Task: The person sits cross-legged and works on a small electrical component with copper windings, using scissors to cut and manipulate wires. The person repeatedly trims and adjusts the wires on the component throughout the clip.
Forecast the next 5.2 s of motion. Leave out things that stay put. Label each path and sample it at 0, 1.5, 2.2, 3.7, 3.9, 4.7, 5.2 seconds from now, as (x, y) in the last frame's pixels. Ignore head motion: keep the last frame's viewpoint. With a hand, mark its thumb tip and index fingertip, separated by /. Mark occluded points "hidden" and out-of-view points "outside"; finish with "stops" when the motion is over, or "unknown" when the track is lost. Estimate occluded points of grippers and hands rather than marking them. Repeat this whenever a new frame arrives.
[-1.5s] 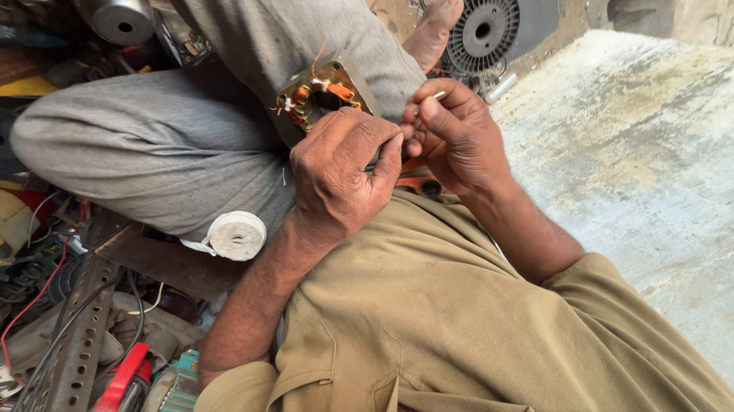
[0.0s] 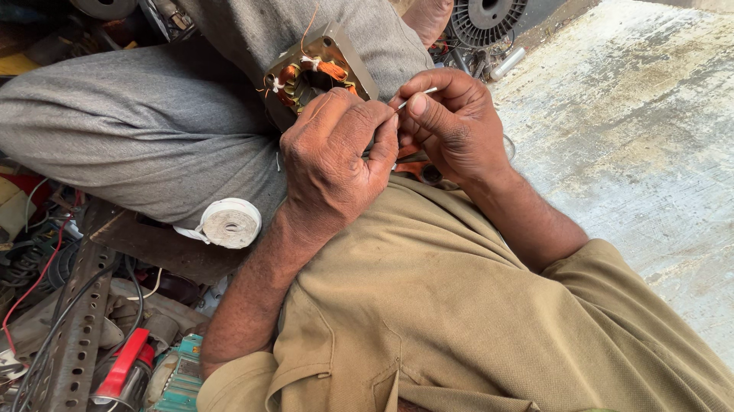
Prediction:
motor stator with copper windings: (318, 87) (312, 78) (318, 66) (346, 55) (346, 55) (351, 33) (364, 49)
short white insulating sleeve: (416, 97) (399, 96) (391, 92) (400, 86) (400, 86) (418, 31) (407, 48)
left hand: (393, 116)/(385, 115) (371, 111)/(359, 100) (371, 99)/(359, 92) (276, 119)/(272, 106) (324, 118)/(308, 108) (370, 98)/(325, 68) (356, 114)/(344, 110)
right hand: (421, 103)/(410, 90) (407, 99)/(397, 87) (383, 110)/(377, 91) (432, 111)/(436, 86) (422, 109)/(430, 76) (417, 28)/(405, 8) (429, 98)/(439, 73)

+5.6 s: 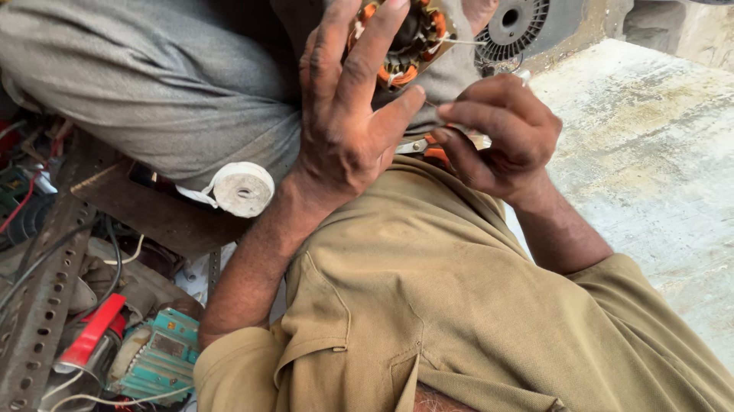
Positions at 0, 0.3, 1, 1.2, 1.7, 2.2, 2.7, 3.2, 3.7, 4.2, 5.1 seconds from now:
motor stator with copper windings: (401, 37) (393, 29) (397, 19) stops
short white insulating sleeve: (462, 41) (462, 41) (462, 41) (462, 41) (462, 41) (431, 48) (436, 52) (444, 53) (435, 42) stops
left hand: (410, 99)/(412, 95) (392, 103)/(411, 80) (442, 89)/(436, 82) (433, 110)/(433, 102) (411, 110)/(420, 90) (397, 105)/(391, 95) (401, 103)/(404, 90) (420, 96)/(423, 89) (413, 89)/(407, 80) (427, 59)/(415, 55) (381, 103)/(383, 100)
right hand: (432, 125)/(445, 109) (484, 54)/(503, 13) (406, 103)/(407, 94) (412, 104)/(419, 75) (434, 72)/(410, 82) (441, 73)/(419, 78) (443, 69)/(428, 80) (444, 65)/(439, 69) (425, 98)/(431, 100) (379, 115)/(380, 99) (416, 72)/(429, 59)

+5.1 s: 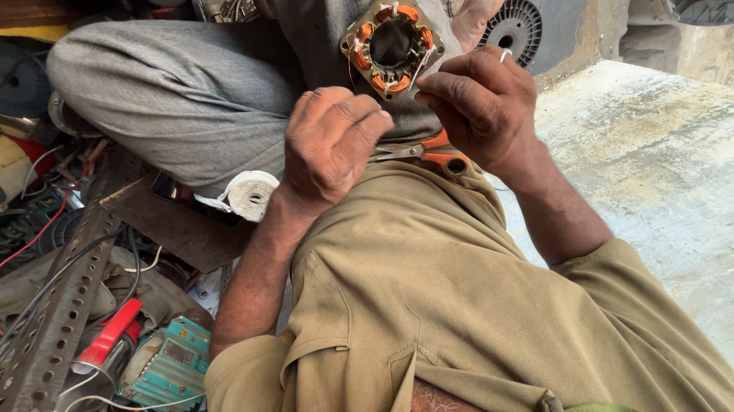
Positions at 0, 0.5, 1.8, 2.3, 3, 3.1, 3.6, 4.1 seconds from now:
motor stator with copper windings: (392, 48) (392, 48) (394, 35) stops
left hand: (382, 122)/(384, 119) (453, 48)/(479, 5) (391, 84)/(402, 78) (402, 84)/(403, 77) (409, 79)/(408, 75) (402, 80)/(406, 75) (403, 80)/(404, 73) (412, 85)/(416, 74)
right hand: (415, 94)/(426, 82) (424, 99)/(424, 90) (399, 93)/(412, 78) (409, 86)/(414, 79) (437, 72)/(432, 95) (449, 72)/(438, 91) (418, 78)/(423, 71) (429, 87)/(420, 111)

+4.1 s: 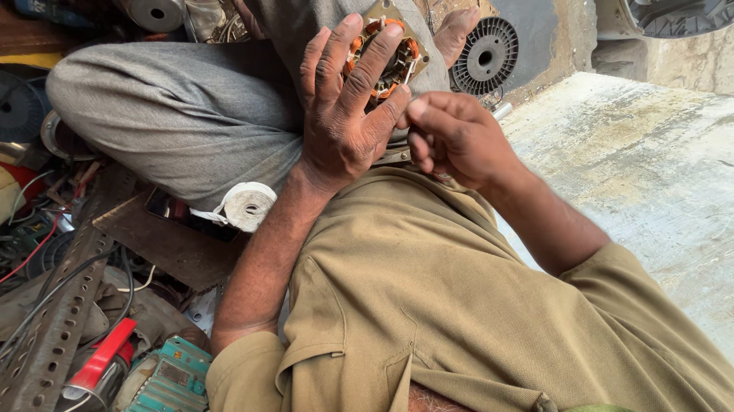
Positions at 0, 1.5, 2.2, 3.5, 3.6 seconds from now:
motor stator with copper windings: (381, 56) (380, 81) (371, 84) (370, 71) (370, 71)
left hand: (402, 104)/(406, 94) (348, 81)/(406, 19) (288, 127)/(298, 103) (415, 190)/(416, 186) (409, 216)/(415, 202)
right hand: (419, 106)/(411, 128) (430, 108)/(425, 106) (409, 105)/(417, 77) (448, 110)/(453, 105) (456, 110)/(460, 106)

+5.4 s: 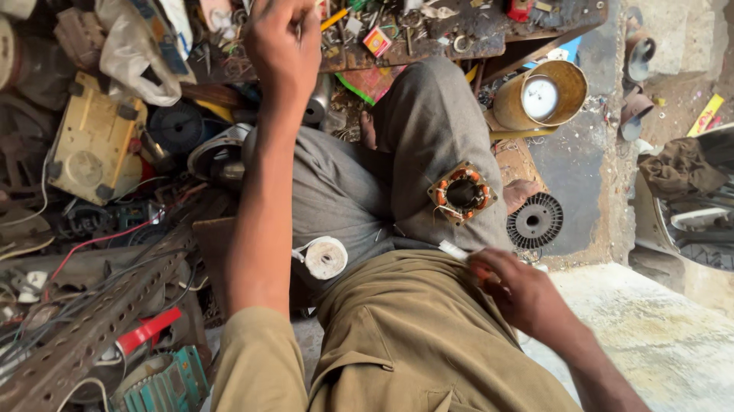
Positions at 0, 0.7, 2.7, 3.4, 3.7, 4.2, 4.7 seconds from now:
orange-handled scissors: (468, 259) (416, 259) (454, 265) (465, 275) stops
right hand: (482, 288)/(474, 257) (422, 293)/(400, 251) (463, 279)/(464, 277) (494, 330)/(491, 320) (460, 320)/(472, 293) (490, 296)/(490, 296) (482, 256)/(489, 247)

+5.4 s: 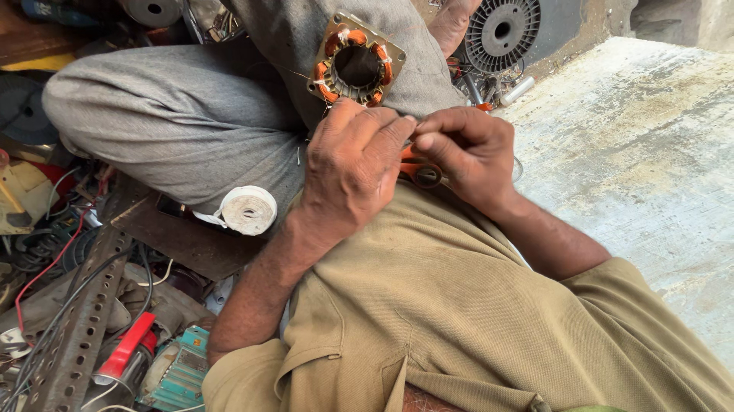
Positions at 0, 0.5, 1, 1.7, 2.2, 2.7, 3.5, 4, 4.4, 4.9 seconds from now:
short white insulating sleeve: hidden (429, 122) (428, 123) (430, 121) (427, 122) (421, 122) (418, 116) (409, 126) stops
left hand: (399, 142)/(409, 116) (400, 143)/(401, 133) (402, 143)/(401, 137) (397, 144)/(396, 140) (399, 142)/(393, 141) (402, 133)/(399, 127) (390, 130)/(394, 111) (397, 132)/(400, 118) (398, 138)/(403, 121) (395, 140)/(399, 123)
right hand: (422, 137)/(420, 130) (438, 113)/(437, 106) (432, 117)/(436, 107) (432, 117)/(436, 106) (430, 117)/(434, 106) (427, 124)/(421, 111) (433, 120)/(429, 111) (419, 131)/(412, 124) (418, 136)/(416, 135) (419, 133)/(417, 132)

